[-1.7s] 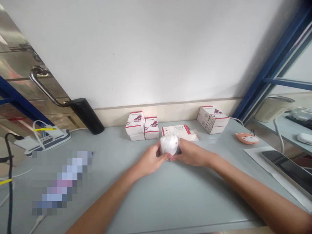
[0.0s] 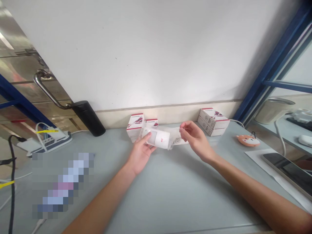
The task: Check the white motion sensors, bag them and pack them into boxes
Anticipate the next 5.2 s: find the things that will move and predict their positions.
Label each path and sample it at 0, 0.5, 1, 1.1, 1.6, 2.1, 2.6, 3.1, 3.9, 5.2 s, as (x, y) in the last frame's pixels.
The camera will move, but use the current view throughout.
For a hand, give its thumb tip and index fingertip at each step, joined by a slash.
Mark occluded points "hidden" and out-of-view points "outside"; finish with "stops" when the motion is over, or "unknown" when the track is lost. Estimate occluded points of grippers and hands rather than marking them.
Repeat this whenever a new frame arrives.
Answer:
white motion sensor: (157, 138) (156, 136) (156, 136) (158, 138) (163, 138) (164, 141) (163, 144) (161, 137) (167, 151) (190, 126)
clear plastic bag: (161, 138) (161, 136) (161, 136) (160, 137) (164, 138) (165, 141) (163, 143) (159, 135) (166, 147) (190, 125)
red and white cardboard box: (178, 139) (178, 139) (178, 139) (178, 139) (178, 139) (178, 139) (178, 139) (178, 139) (178, 139) (189, 135)
left hand: (152, 132)/(152, 126) (149, 132)/(149, 127) (151, 132)/(149, 125) (154, 133)/(151, 125) (164, 146)/(158, 132) (164, 141)/(163, 135) (154, 151)/(168, 137) (155, 138)/(166, 140) (169, 139)/(163, 150) (184, 140)/(184, 122)
right hand: (179, 130)/(179, 130) (176, 135)/(176, 134) (173, 138)/(174, 126) (172, 138)/(171, 130) (177, 132)/(176, 135) (178, 132)/(176, 136) (174, 138)/(173, 143) (171, 144)/(176, 143) (171, 160)/(161, 137) (188, 137)/(188, 113)

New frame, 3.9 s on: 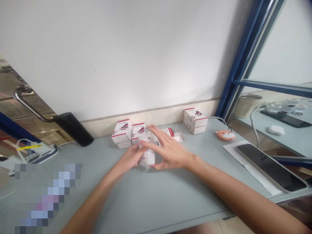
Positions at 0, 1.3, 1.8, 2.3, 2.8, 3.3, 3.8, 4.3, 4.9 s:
white motion sensor: (148, 155) (170, 129) (162, 131) hidden hidden hidden hidden hidden hidden
clear plastic bag: (147, 151) (170, 128) (161, 130) hidden hidden hidden hidden hidden hidden
red and white cardboard box: (170, 134) (159, 139) (153, 141) (151, 139) (154, 140) (154, 142) (154, 147) (152, 147) (151, 131)
left hand: (149, 143)/(146, 154) (166, 143)/(164, 125) (162, 143)/(154, 126) (159, 141)/(146, 126) (158, 142)/(152, 142) (160, 152)/(156, 142) (157, 142)/(150, 139) (152, 143)/(148, 133) (118, 129)/(120, 126)
right hand: (153, 163)/(140, 142) (169, 139)/(167, 117) (162, 143)/(161, 120) (153, 151)/(147, 135) (156, 145)/(152, 144) (164, 149)/(156, 150) (159, 135)/(160, 124) (155, 142)/(151, 139) (153, 144)/(160, 126)

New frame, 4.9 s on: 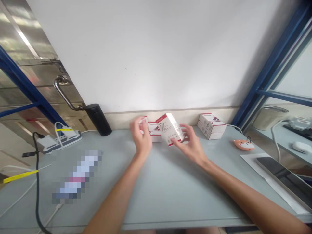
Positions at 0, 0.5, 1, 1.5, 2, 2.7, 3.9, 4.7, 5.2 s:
red and white cardboard box: (169, 129) (154, 123) stops
red and white cardboard box: (212, 123) (212, 123) (209, 123) (181, 123) (174, 136) (177, 138) (174, 137) (178, 137) (180, 141)
white motion sensor: hidden hidden hidden hidden hidden hidden hidden (205, 111) (185, 123)
clear plastic bag: hidden hidden hidden hidden hidden hidden hidden (208, 111) (186, 122)
left hand: (143, 122)/(144, 120) (136, 124)/(145, 124) unknown
right hand: (172, 141)/(179, 125) (152, 135)/(144, 128) (195, 120)/(197, 112) (189, 118)/(182, 121) (178, 128)/(178, 127) (186, 125)/(182, 124) (181, 134)/(177, 135) (215, 112)/(215, 112) (198, 113)/(197, 117)

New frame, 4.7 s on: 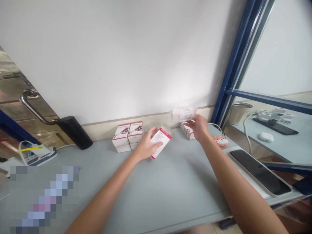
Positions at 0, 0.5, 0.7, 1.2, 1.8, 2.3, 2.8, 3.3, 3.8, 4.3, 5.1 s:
red and white cardboard box: (159, 142) (166, 141) stops
white motion sensor: (182, 114) (163, 128) (153, 134) (148, 136) (151, 136) (150, 137) (148, 137) (149, 136) (152, 141) (152, 145) (142, 142)
clear plastic bag: (184, 114) (164, 127) (154, 132) (145, 137) (146, 138) (147, 136) (146, 135) (148, 133) (153, 128) (156, 134) (159, 136)
left hand: (162, 143)/(157, 128) (158, 130)/(159, 126) (150, 139)/(151, 137) (145, 143)/(140, 144) (143, 145)/(139, 146) (149, 147)/(152, 141) (148, 146)/(147, 143) (144, 143)/(147, 136) (151, 148)/(156, 146) (151, 146)/(154, 146) (138, 145)/(147, 137)
right hand: (191, 114)/(190, 115) (175, 118)/(175, 121) (161, 124)/(158, 130) (145, 145)/(145, 142) (152, 133)/(147, 138) (147, 141)/(150, 137) (142, 147)/(144, 144) (144, 145)/(146, 141) (153, 133)/(154, 135) (156, 133)/(157, 130) (169, 123)/(173, 123)

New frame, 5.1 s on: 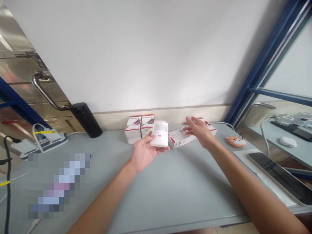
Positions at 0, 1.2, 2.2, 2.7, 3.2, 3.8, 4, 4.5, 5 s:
white motion sensor: (160, 134) (173, 156) (165, 152) (165, 150) (161, 146) (156, 141) (159, 142) (160, 143) (154, 138)
clear plastic bag: (179, 129) (179, 129) (179, 129) (179, 129) (179, 129) (162, 124) (164, 122) (167, 118) (157, 116)
left hand: (156, 137)/(164, 130) (172, 144)/(180, 151) (160, 147)/(171, 149) (161, 145)/(171, 148) (157, 143)/(164, 140) (157, 142)/(154, 133) (154, 140)/(162, 137) (156, 138)/(159, 132) (150, 135)/(156, 132)
right hand: (186, 118)/(188, 117) (216, 103)/(212, 110) (214, 106)/(210, 109) (192, 120)/(187, 116) (174, 133)/(168, 129) (167, 122)/(166, 123) (166, 122)/(167, 124) (166, 129)/(166, 130) (165, 126)/(166, 131)

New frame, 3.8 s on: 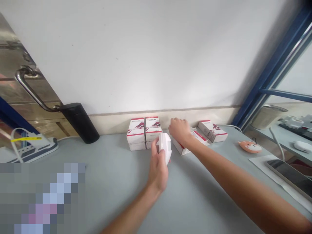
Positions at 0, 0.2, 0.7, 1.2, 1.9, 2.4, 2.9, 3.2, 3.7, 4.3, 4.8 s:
white motion sensor: (165, 148) (170, 150) (170, 151) (164, 145) (168, 142) (168, 143) (162, 139) (157, 135) (160, 136) (156, 135) (163, 138)
clear plastic bag: (169, 127) (173, 126) (179, 122) (170, 120) (167, 134) (172, 139) (162, 135) (163, 134) (166, 135) (163, 134) (166, 137)
left hand: (166, 150)/(162, 139) (165, 148)/(173, 143) (166, 146)/(167, 138) (159, 142)/(165, 138) (169, 144)/(165, 132) (173, 151)/(168, 136) (162, 137)/(162, 134) (153, 132)/(154, 125) (154, 133)/(156, 128) (150, 132)/(151, 126) (164, 138)/(159, 127)
right hand: (173, 125)/(173, 127) (174, 126)/(175, 128) (177, 134)/(175, 136) (177, 131)/(177, 137) (171, 149)/(173, 144) (171, 156)/(173, 150) (172, 151)/(174, 151) (179, 133)/(177, 130) (176, 139)/(172, 133) (176, 145)/(174, 133) (177, 130)/(167, 141)

